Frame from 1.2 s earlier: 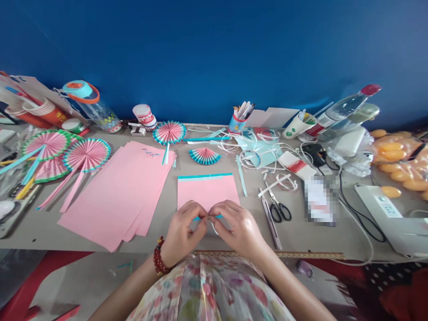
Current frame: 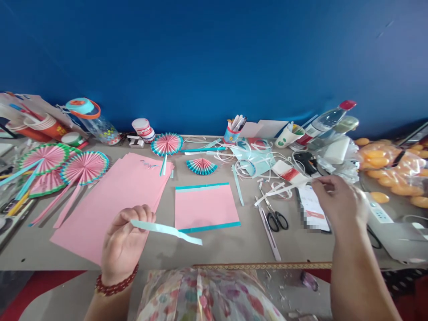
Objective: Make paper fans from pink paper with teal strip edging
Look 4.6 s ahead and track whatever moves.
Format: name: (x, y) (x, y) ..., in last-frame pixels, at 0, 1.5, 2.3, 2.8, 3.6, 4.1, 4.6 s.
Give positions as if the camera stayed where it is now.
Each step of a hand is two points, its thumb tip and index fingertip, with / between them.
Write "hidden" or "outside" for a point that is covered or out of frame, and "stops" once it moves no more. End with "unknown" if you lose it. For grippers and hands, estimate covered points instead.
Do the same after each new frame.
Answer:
light blue paper strip: (167, 230) (200, 215) (199, 216) (202, 220) (202, 223) stops
left hand: (132, 219)/(136, 229) (186, 215)/(187, 219) (166, 215)/(165, 218) (171, 221)/(169, 225) (176, 225)/(176, 228) stops
right hand: (312, 181)/(311, 184) (200, 219)/(203, 213) (232, 215)/(232, 218) (231, 217)/(232, 219) (229, 222)/(228, 225) stops

